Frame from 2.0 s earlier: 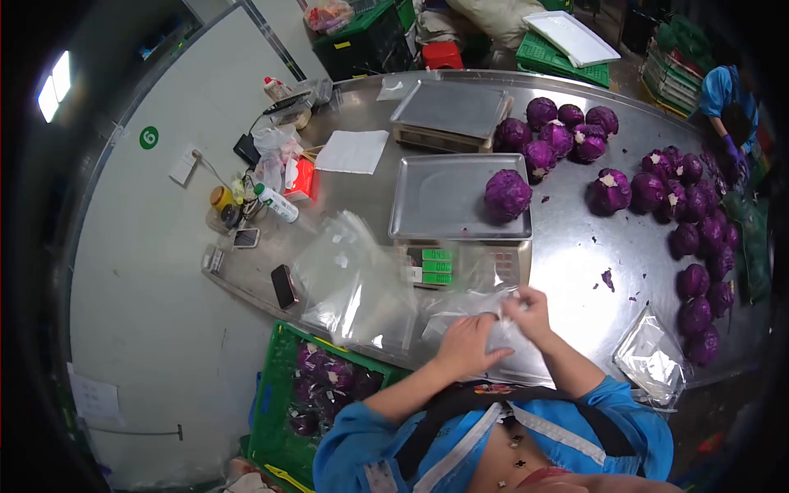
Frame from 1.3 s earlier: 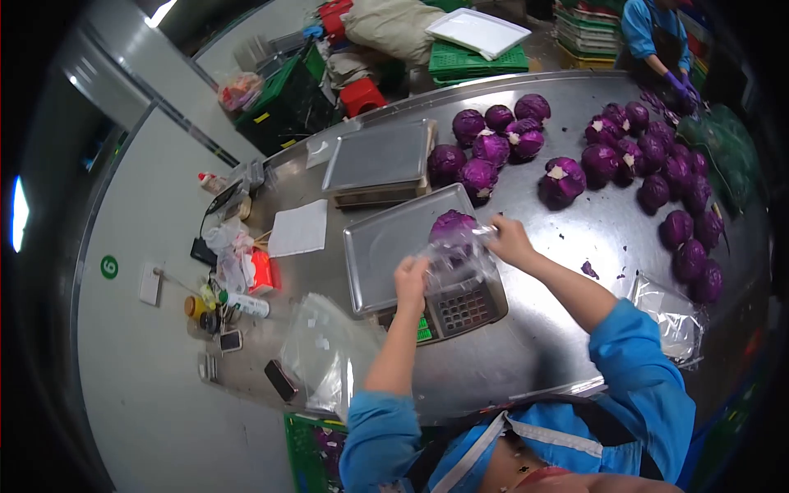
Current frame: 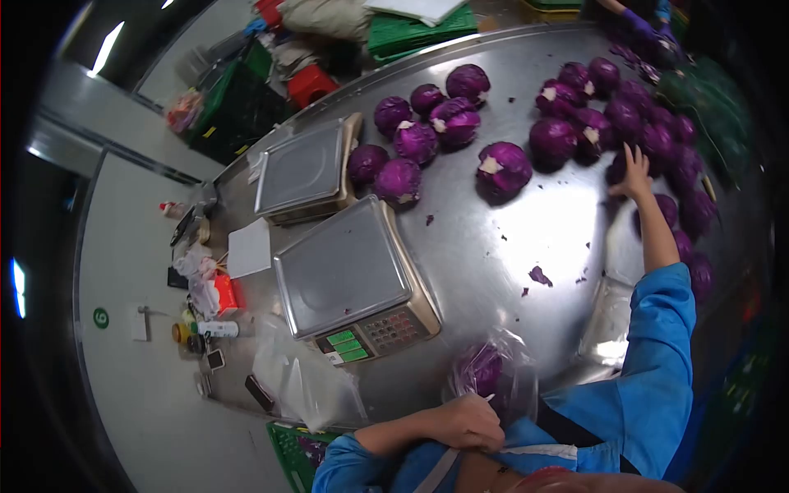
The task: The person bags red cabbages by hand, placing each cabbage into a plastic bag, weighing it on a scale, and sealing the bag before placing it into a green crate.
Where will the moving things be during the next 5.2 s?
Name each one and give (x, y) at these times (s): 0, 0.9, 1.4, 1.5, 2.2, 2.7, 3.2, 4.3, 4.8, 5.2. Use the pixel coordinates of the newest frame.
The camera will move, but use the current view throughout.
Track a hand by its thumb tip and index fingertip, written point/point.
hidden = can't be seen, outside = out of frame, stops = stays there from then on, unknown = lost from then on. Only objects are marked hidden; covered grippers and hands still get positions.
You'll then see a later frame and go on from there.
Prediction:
red cabbage: (483, 372) (437, 435) (409, 466) (416, 436) (396, 482) (396, 482) (396, 482) (418, 415) (420, 414) (378, 433)
red cabbage: (624, 173) (494, 435) (437, 424) (441, 391) (425, 417) (425, 417) (425, 417) (440, 386) (429, 393) (389, 450)
clear plastic bag: (496, 373) (506, 431) (451, 410) (448, 396) (448, 410) (441, 426) (420, 424) (437, 388) (439, 394) (394, 423)
left hand: (493, 449)/(493, 446) (477, 481)/(469, 469) (420, 453)/(411, 448) (437, 452)/(428, 447) (440, 454)/(446, 453) (436, 457)/(445, 457) (409, 456)/(386, 449) (399, 409)/(392, 405) (435, 430)/(409, 415) (376, 478)/(332, 448)
right hand: (618, 194)/(626, 144) (470, 438)/(468, 429) (496, 436)/(505, 427) (499, 436)/(504, 429) (442, 471)/(442, 468) (438, 492)/(441, 491) (530, 471)/(528, 455) (473, 397)/(473, 406) (434, 395)/(431, 366) (394, 422)/(388, 430)

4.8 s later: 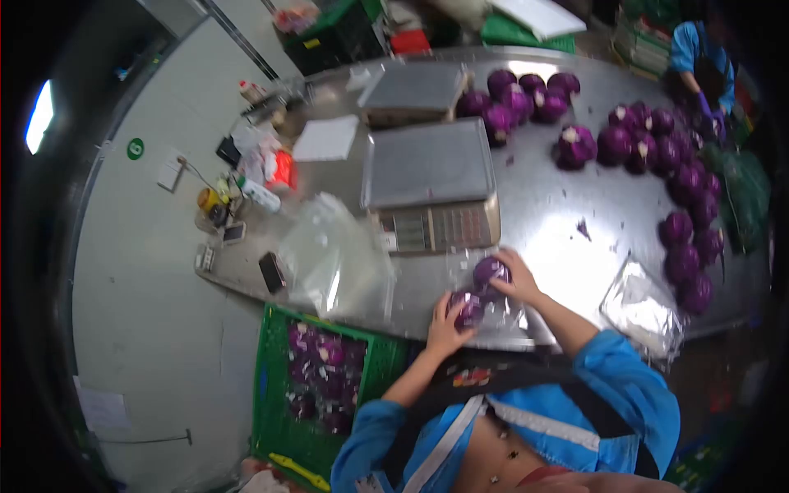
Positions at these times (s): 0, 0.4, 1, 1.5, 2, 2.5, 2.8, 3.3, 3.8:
red cabbage: (465, 308) (428, 305) (273, 426) (292, 418) (292, 418) hidden hidden hidden hidden
red cabbage: (492, 275) (452, 308) (290, 440) (286, 445) hidden hidden hidden hidden hidden
clear plastic bag: (486, 296) (449, 297) (287, 428) (293, 426) (293, 426) hidden hidden hidden hidden
red cabbage: (682, 264) (682, 264) (682, 264) (682, 264) (682, 264) (686, 261) (675, 259) (591, 224) (468, 155)
left hand: (473, 330)/(460, 300) (423, 343)/(387, 295) (253, 439)/(254, 428) (306, 415)/(297, 413) (321, 343)/(316, 340) (401, 276)/(377, 264) (397, 284)/(382, 271) (377, 281)/(378, 283) (380, 272)/(381, 273)
right hand: (493, 281)/(499, 251) (459, 286)/(441, 303) (356, 405)/(352, 388) (387, 389)/(389, 374) (460, 350)/(462, 338) (680, 252)/(698, 245) (676, 253)/(686, 243) (591, 225)/(606, 206) (463, 172)/(477, 135)

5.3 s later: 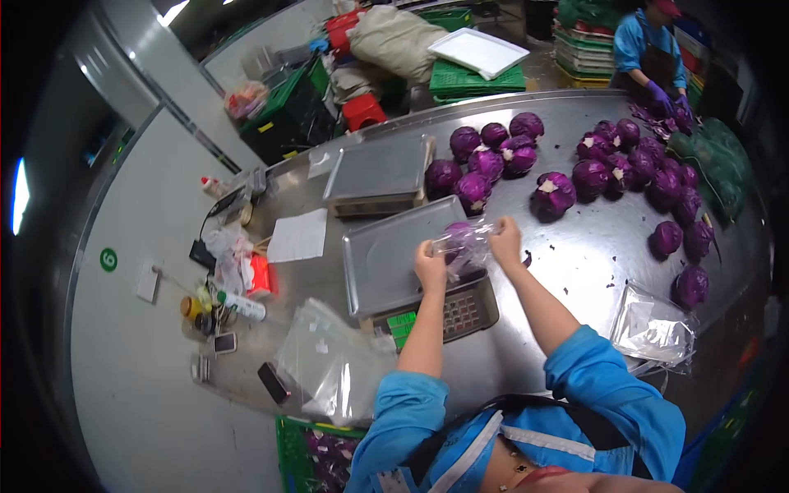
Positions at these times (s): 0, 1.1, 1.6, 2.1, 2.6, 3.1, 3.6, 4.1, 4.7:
red cabbage: (461, 242) (507, 354) (516, 366) (513, 367) (510, 357) (506, 367) (509, 353) stops
clear plastic bag: (466, 246) (534, 366) (540, 382) (537, 384) (534, 366) (531, 383) (535, 362) stops
left hand: (441, 246)/(438, 248) (499, 395)/(495, 386) (512, 407)/(511, 396) (510, 406)/(513, 394) (498, 395)/(504, 387) (518, 393)/(518, 386) (507, 381)/(513, 374) (515, 393)/(516, 384) (527, 388)/(528, 380)
right hand: (491, 228)/(498, 228) (570, 364)/(570, 355) (566, 375)/(561, 357) (566, 378)/(563, 358) (735, 315)/(751, 259) (520, 375)/(516, 365) (547, 389)/(537, 368) (562, 374)/(559, 365) (557, 373)/(547, 351)

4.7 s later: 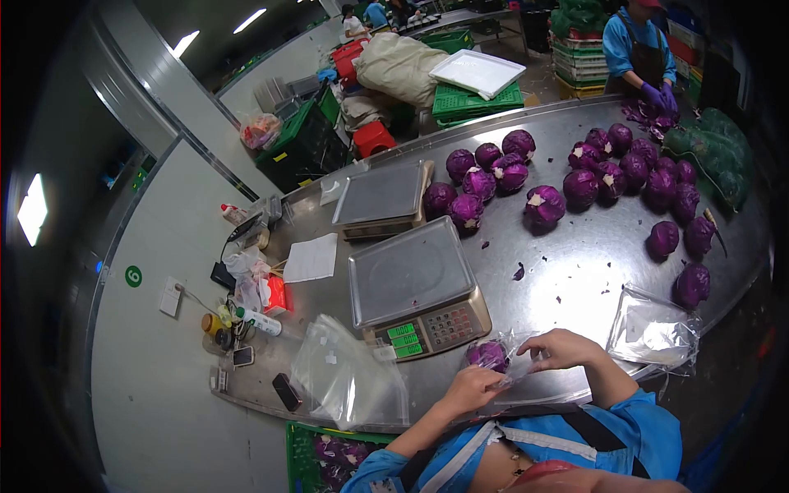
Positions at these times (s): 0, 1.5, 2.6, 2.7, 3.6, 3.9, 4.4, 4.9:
red cabbage: (487, 357) (484, 354) (486, 362) (486, 357) hidden hidden (480, 389) (494, 346)
small red cabbage: (488, 155) (488, 155) (482, 153) (483, 153) (524, 364) (510, 402) (514, 407) (532, 340)
clear plastic bag: (501, 360) (502, 353) (489, 335) (489, 330) (521, 362) (511, 405) (489, 399) (516, 354)
left hand: (504, 388)/(505, 381) (502, 385)/(507, 374) (490, 367)/(493, 359) (491, 362)/(495, 353) (505, 399)/(513, 396) (484, 425)/(491, 422) (454, 412)/(451, 413) (488, 400)/(489, 401)
right hand: (531, 374)/(522, 354) (589, 116)/(592, 134) (487, 165)/(477, 144) (487, 165)/(479, 143) (533, 344)/(504, 359) (500, 385)/(490, 402) (496, 413)/(501, 405) (553, 394)/(552, 390)

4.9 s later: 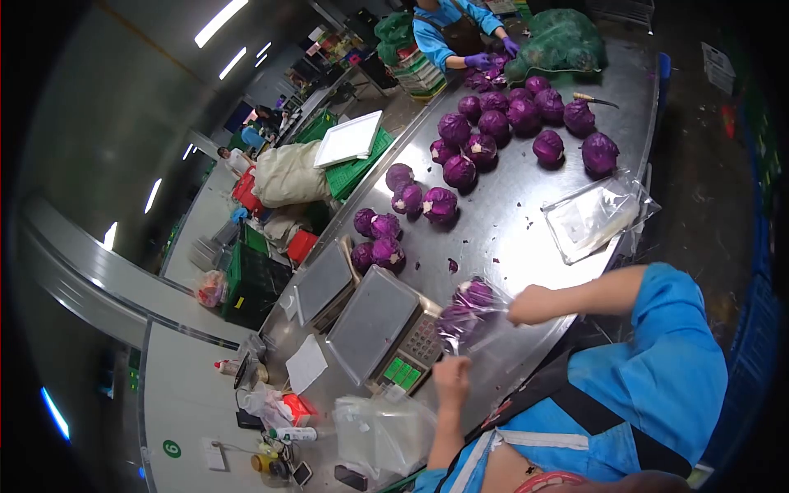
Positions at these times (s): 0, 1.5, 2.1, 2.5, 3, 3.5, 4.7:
red cabbage: (457, 327) (495, 369) (495, 369) (491, 373) (490, 373) (494, 370) (496, 368)
small red cabbage: (476, 299) (496, 332) (496, 332) (496, 332) (493, 333) (506, 332) (502, 334)
clear plastic bag: (471, 318) (515, 370) (504, 374) (501, 380) (498, 369) (495, 358) (501, 349)
left hand: (467, 363)/(467, 363) (526, 418)/(535, 415) (514, 446)/(510, 437) (510, 424)/(472, 414) (512, 411)/(507, 400) (460, 390)/(467, 395) (512, 380)/(479, 363)
right hand: (520, 323)/(518, 321) (534, 432)/(532, 426) (637, 341)/(636, 338) (544, 371)/(514, 359) (527, 382)/(509, 388) (520, 328)/(522, 347) (492, 337)/(487, 323)

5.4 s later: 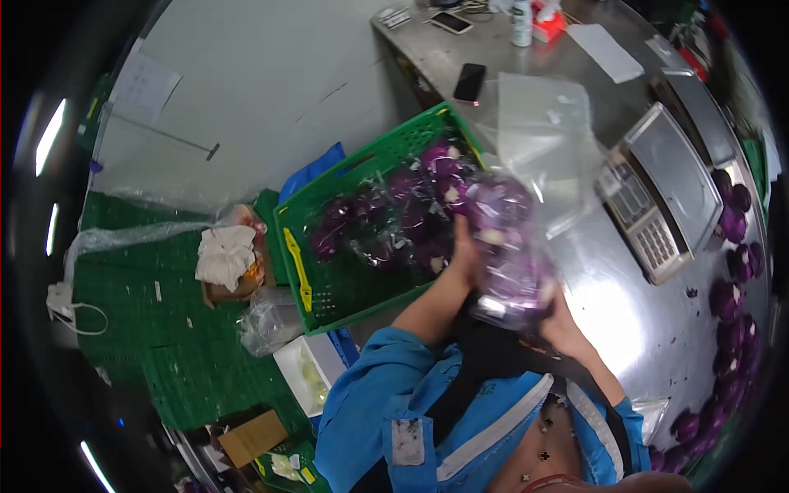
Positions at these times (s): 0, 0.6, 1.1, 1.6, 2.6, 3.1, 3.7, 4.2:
red cabbage: (501, 210) (350, 234) (345, 232) hidden hidden hidden hidden hidden
small red cabbage: (515, 281) (344, 260) (333, 254) hidden hidden hidden hidden hidden
clear plastic bag: (508, 249) (347, 246) (339, 242) hidden hidden hidden hidden hidden
red cabbage: (649, 469) (649, 469) (649, 469) (649, 469) (681, 417) (699, 319) (654, 327) (666, 337)
clear plastic bag: hidden hidden hidden (580, 171) (568, 148) (597, 169) (630, 224) (712, 277)
left hand: (461, 211)/(511, 208) (353, 239)/(341, 224) (384, 213)/(382, 203) (577, 249)/(588, 244) (575, 205)/(577, 186) (607, 203)/(603, 202) (635, 272)/(634, 265) (659, 323)/(668, 296)
right hand: (536, 313)/(546, 269) (454, 295)/(456, 282) (455, 292)/(460, 281) (539, 344)/(547, 333) (687, 432)/(687, 439) (691, 318)/(706, 314) (641, 300)/(657, 289) (724, 312)/(724, 325)

